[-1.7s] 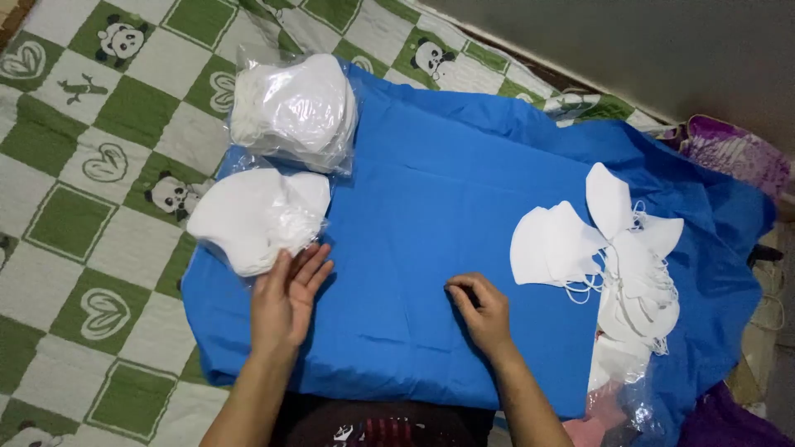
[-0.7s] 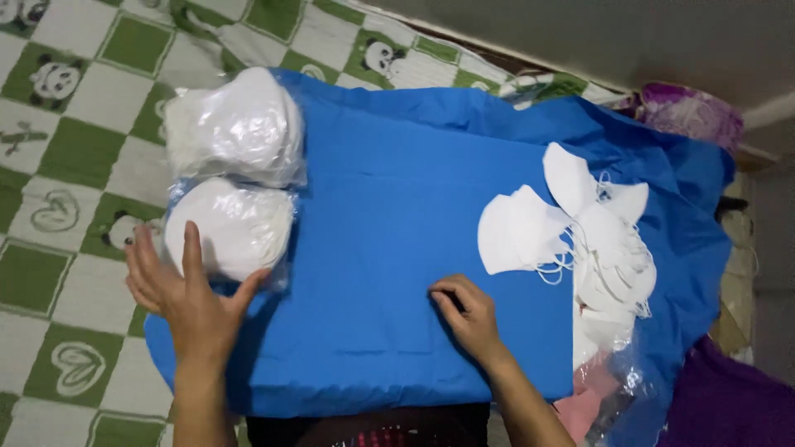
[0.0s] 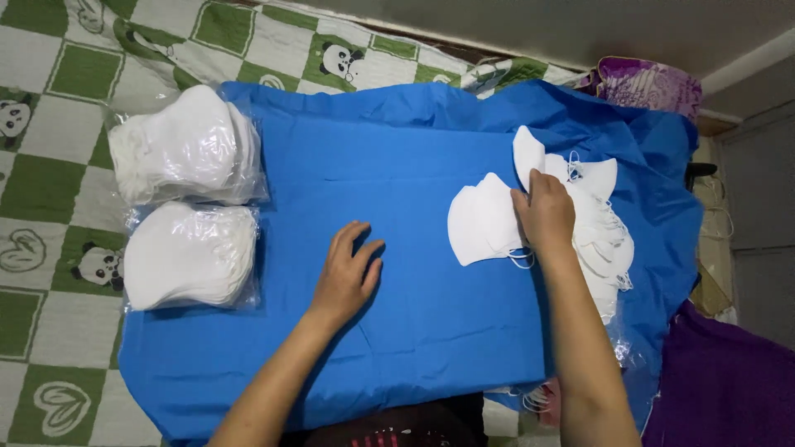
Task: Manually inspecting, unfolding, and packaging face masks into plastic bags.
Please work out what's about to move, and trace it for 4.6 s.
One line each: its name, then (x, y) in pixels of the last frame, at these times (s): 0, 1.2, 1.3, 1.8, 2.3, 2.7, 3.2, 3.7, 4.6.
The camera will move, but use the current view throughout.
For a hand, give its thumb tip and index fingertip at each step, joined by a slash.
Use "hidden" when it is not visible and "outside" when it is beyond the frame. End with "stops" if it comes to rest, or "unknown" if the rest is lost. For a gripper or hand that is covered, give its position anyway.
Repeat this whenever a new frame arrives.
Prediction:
white folded face mask: (529, 155) (398, 245) (403, 237) (389, 239) (389, 234) (389, 234) (389, 234) hidden hidden
white folded face mask: (501, 211) (501, 211) (501, 211) (501, 211) (501, 211) (506, 204) (542, 205) (397, 237) (390, 237)
left hand: (378, 259)/(382, 241) (374, 271)/(366, 235) (362, 255)/(361, 231) (338, 239)/(342, 222) (340, 226)/(335, 205) (340, 224)/(335, 207) (365, 237)/(344, 195) (348, 235)/(342, 214) (341, 234)/(330, 220)
right hand: (512, 193)/(533, 173) (425, 251)/(420, 235) (429, 247)/(425, 230) (412, 250)/(407, 239) (474, 227)/(478, 212) (494, 223)/(494, 213) (554, 241)/(563, 211) (423, 249)/(421, 224) (430, 244)/(429, 223)

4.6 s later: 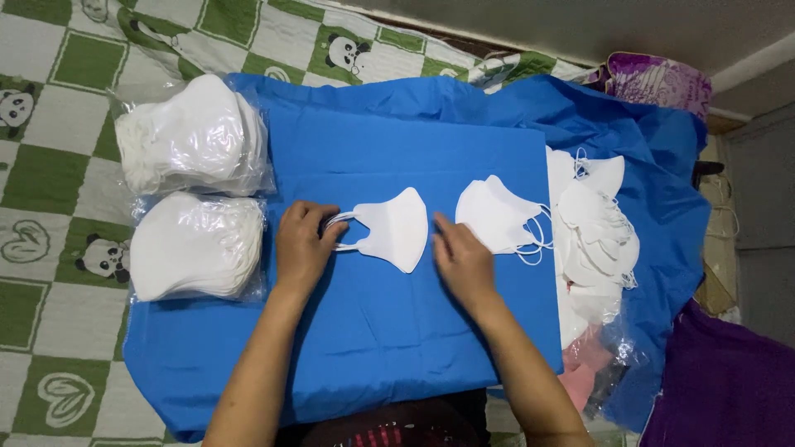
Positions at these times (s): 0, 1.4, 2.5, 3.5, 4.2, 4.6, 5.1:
white folded face mask: (503, 215) (478, 242) (397, 228) (397, 228) (397, 228) hidden hidden
white folded face mask: hidden (485, 202) (485, 202) (490, 205) (543, 220) (410, 232) (391, 228)
left hand: (347, 225)/(336, 211) (425, 290)/(389, 190) (355, 222)/(347, 203) (348, 221)/(345, 206) (398, 246)/(379, 192) (368, 236)/(362, 214) (336, 232)/(331, 211)
right hand: (436, 237)/(436, 215) (505, 261)/(517, 250) (456, 227)/(473, 209) (478, 222)/(480, 204) (558, 245)/(581, 209) (442, 244)/(441, 214) (420, 240)/(418, 209)

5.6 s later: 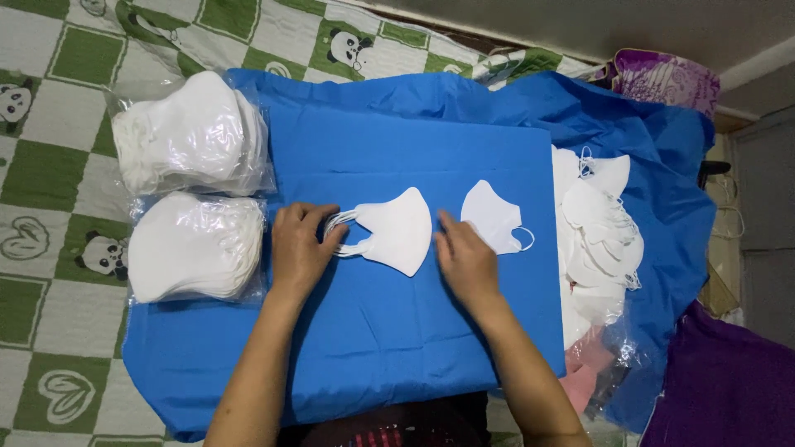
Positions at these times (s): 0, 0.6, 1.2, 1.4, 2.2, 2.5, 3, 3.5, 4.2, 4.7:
white folded face mask: (491, 216) (489, 207) (429, 244) (399, 236) (394, 231) (399, 223) stops
bunch of loose white masks: hidden hidden hidden hidden hidden hidden hidden (563, 182) (580, 197) (508, 168)
left hand: (346, 230)/(335, 211) (343, 220)/(331, 202) (375, 246)/(378, 220) (346, 230)/(344, 209) (339, 226)/(339, 218) (337, 225)/(336, 218) (339, 224)/(332, 199) (329, 226)/(324, 202) (333, 222)/(331, 199) (336, 221)/(340, 204)
right hand: (437, 234)/(440, 211) (480, 224)/(480, 216) (452, 244)/(445, 234) (424, 233)/(424, 211) (422, 232)/(422, 211) (576, 228)/(588, 213) (546, 206)/(553, 188) (535, 203)/(542, 190) (583, 228)/(586, 206) (510, 218)/(506, 170)

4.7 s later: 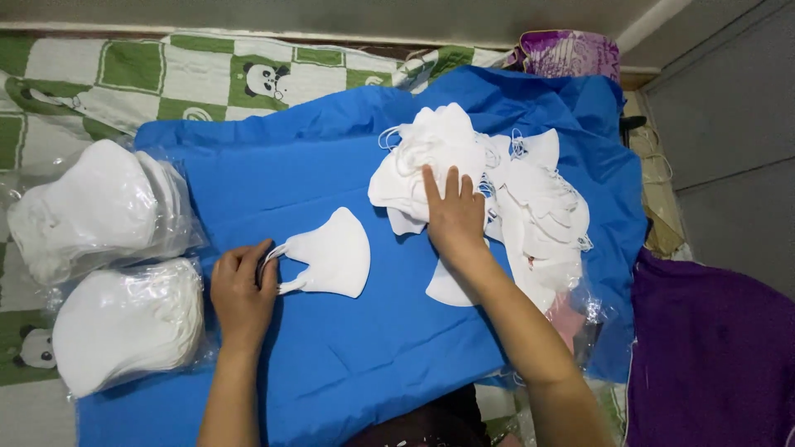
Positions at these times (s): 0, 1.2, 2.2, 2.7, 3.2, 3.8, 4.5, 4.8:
white folded face mask: (450, 286) (462, 286) (351, 285) (326, 258) stops
white folded face mask: hidden (457, 233) (457, 233) (457, 233) (457, 233) (457, 233) (491, 245) (509, 218)
left hand: (272, 260)/(271, 242) (278, 261)/(267, 241) (312, 301)/(305, 281) (268, 268)/(261, 245) (265, 276)/(268, 251) (278, 270)/(258, 239) (279, 268)/(252, 239) (284, 275)/(259, 245)
right hand: (444, 214)/(429, 170) (470, 292)/(493, 276) (380, 292)/(387, 249) (348, 262)/(345, 227) (343, 264)/(348, 230) (467, 240)/(481, 220) (520, 244)/(509, 236) (527, 233)/(526, 239)

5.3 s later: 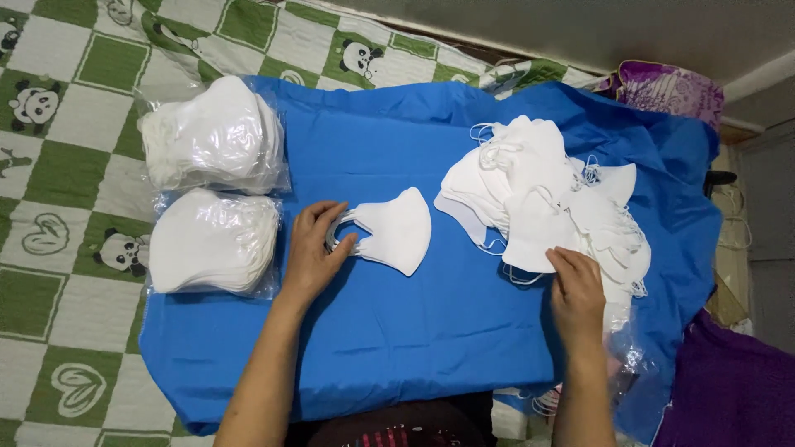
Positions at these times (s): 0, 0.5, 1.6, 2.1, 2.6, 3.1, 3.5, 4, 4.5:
white folded face mask: (542, 236) (617, 259) (394, 230) (397, 231) (397, 231) (397, 231) hidden hidden hidden
white folded face mask: hidden (536, 227) (536, 227) (536, 227) (532, 249) (446, 286) (403, 240) (397, 226) (405, 214)
left hand: (357, 238)/(347, 207) (375, 243)/(350, 197) (344, 222)/(345, 214) (345, 214)/(343, 203) (350, 221)/(342, 207) (399, 296)/(405, 264) (352, 241)/(360, 225) (345, 226)/(350, 210) (355, 227)/(346, 202)
right hand: (561, 271)/(548, 251) (646, 285)/(635, 271) (415, 248)/(417, 219) (545, 237)/(556, 212) (555, 249)/(556, 245) (479, 287)/(486, 248) (435, 241)/(428, 218) (418, 238)/(419, 215) (518, 228)/(526, 198)

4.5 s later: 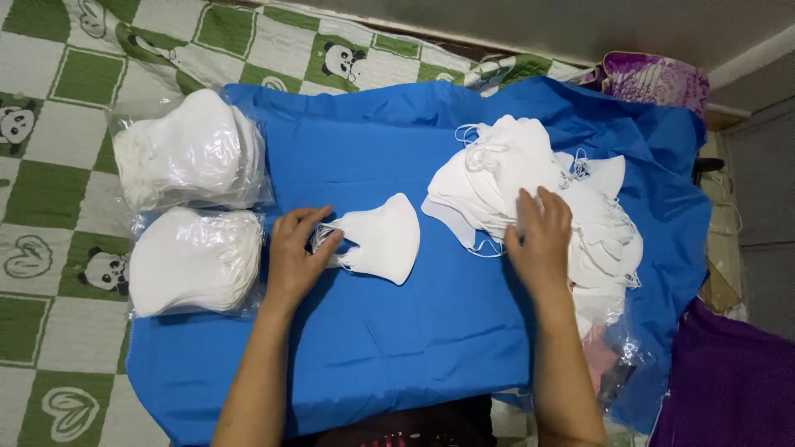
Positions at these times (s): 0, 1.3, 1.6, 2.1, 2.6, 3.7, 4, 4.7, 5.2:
white folded face mask: (527, 164) (469, 259) (428, 257) (379, 237) (381, 237) (387, 234) (387, 234) hidden hidden
white folded face mask: hidden (517, 162) (517, 162) (517, 162) (517, 162) (518, 162) (505, 208) (380, 239) (378, 238)
left hand: (342, 236)/(331, 210) (431, 278)/(428, 266) (379, 257)/(373, 241) (330, 238)/(329, 222) (321, 244)/(322, 224) (340, 228)/(323, 206) (397, 251)/(373, 192) (334, 233)/(329, 223) (335, 240)/(338, 221)
right hand: (507, 228)/(514, 197) (506, 296)/(500, 293) (455, 266)/(454, 252) (403, 246)/(391, 234) (402, 252)/(393, 238) (531, 175)/(544, 160) (538, 211)/(539, 212) (411, 248)/(416, 210) (405, 247)/(404, 220)

